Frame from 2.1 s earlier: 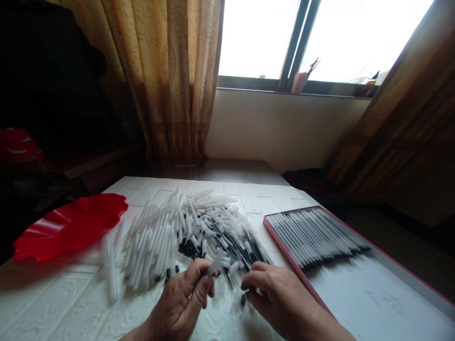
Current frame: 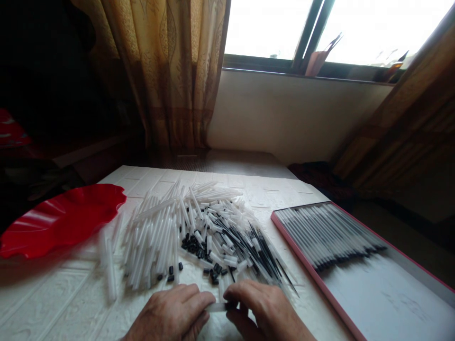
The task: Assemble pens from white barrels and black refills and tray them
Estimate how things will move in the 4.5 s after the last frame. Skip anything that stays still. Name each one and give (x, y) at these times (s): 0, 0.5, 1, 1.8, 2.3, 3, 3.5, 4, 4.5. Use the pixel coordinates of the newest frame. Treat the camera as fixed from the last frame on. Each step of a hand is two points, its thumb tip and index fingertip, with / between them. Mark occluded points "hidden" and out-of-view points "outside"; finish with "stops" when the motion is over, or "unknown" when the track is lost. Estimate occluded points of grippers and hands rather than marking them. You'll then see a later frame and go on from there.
white pen barrel: (212, 308) (212, 309) (210, 309) (205, 298) (206, 300) (205, 303) stops
black end plug: (230, 306) (227, 311) (224, 316) (220, 312) (227, 300) stops
left hand: (204, 313)/(214, 305) (205, 316)/(213, 306) (205, 310)/(212, 307) (197, 300)/(207, 298) (198, 306)/(207, 300) (200, 305)/(208, 301) (201, 306)/(208, 303) (198, 309)/(208, 302) (198, 309)/(208, 303)
right hand: (237, 311)/(224, 307) (229, 305)/(232, 314) (235, 311)/(228, 304) (228, 307)/(228, 311) (237, 302)/(229, 306) (234, 302)/(223, 303) (230, 299)/(222, 301) (231, 302)/(221, 303) (226, 301)/(223, 302)

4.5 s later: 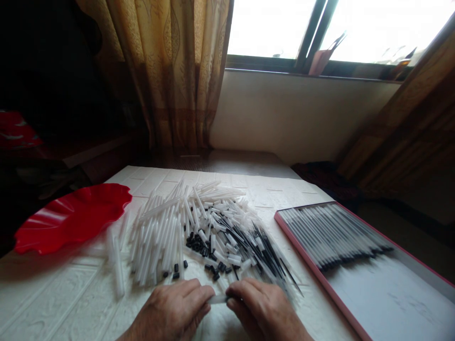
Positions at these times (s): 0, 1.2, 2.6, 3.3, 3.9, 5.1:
white pen barrel: (212, 300) (214, 304) (214, 304) (214, 305) (216, 310) (204, 300)
left hand: (204, 305)/(213, 300) (210, 308)/(214, 311) (209, 311)/(213, 308) (207, 311)/(214, 307) (210, 317)/(216, 308) (195, 288)/(207, 293)
right hand: (231, 298)/(228, 299) (233, 298)/(234, 306) (232, 296)/(235, 310) (235, 305)/(233, 310) (232, 300)/(239, 321) (221, 340)/outside

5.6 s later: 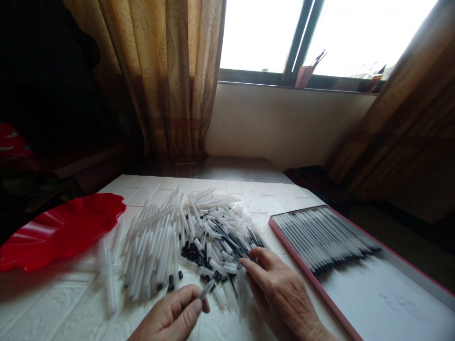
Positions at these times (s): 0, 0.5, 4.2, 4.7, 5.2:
white pen barrel: (199, 298) (198, 308) (315, 240) (312, 239) hidden
translucent pen cap: (242, 263) (234, 296) hidden hidden hidden
left hand: (201, 301)/(204, 316) (204, 313)/(212, 316) unknown
right hand: (254, 271)/(241, 264) (239, 296)/(235, 296) (302, 227)/(298, 222) (304, 225)/(295, 218) (275, 229)/(271, 232)

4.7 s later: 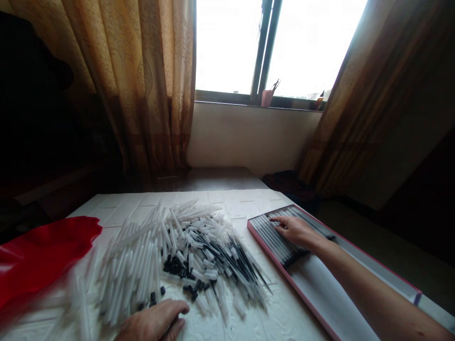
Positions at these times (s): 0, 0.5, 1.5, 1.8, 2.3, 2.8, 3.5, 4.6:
white pen barrel: hidden hidden hidden hidden (160, 323) (158, 322) (171, 312) (139, 290)
black ink refill: hidden hidden hidden hidden (230, 260) (221, 243) (218, 267) hidden
right hand: (276, 225)/(269, 220) (250, 232)/(247, 236) (226, 267)/(222, 270) (230, 270)/(225, 268) (233, 267)/(230, 272) (222, 256)/(217, 254) (193, 291)/(195, 288) outside/(155, 332)

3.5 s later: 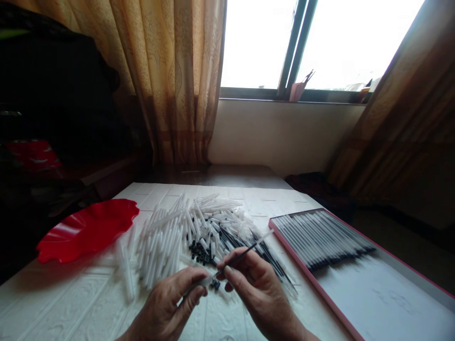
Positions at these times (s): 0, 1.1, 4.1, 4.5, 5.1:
white pen barrel: (200, 284) (177, 259) hidden (215, 302) (216, 304)
black end plug: hidden (179, 310) (227, 307) (234, 290) (237, 293)
left hand: (199, 288)/(210, 279) (167, 258)/(176, 238) unknown
right hand: (222, 268)/(222, 267) (189, 308)/(184, 300) (222, 310)/(224, 314) (235, 294)/(232, 298) (237, 289)/(240, 302)

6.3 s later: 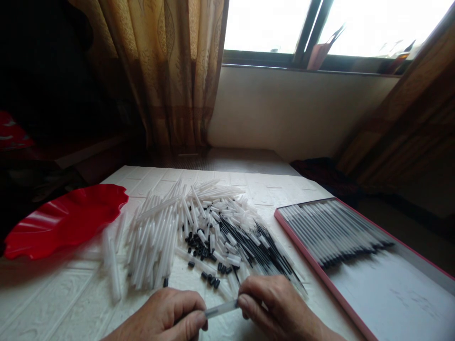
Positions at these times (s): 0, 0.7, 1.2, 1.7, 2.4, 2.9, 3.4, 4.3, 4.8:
white pen barrel: (215, 311) (214, 311) (214, 311) (214, 312) (214, 315) (206, 321) (181, 303) (195, 316) (197, 317)
translucent pen cap: hidden hidden hidden hidden hidden hidden hidden (239, 277) (239, 300)
left hand: (210, 317)/outside (212, 318)/outside (209, 317)/outside (206, 319)/outside (205, 326)/outside (194, 339)/(198, 325) (195, 288)/(193, 314) (207, 326)/(218, 328) (209, 323)/(223, 319)
right hand: (239, 297)/(243, 316) (239, 300)/(244, 318) (242, 307)/(240, 312) (240, 303)/(243, 318) (239, 310)/(260, 328) (250, 340)/outside (245, 322)/(246, 336) (248, 286)/(238, 283) (240, 305)/(234, 303)

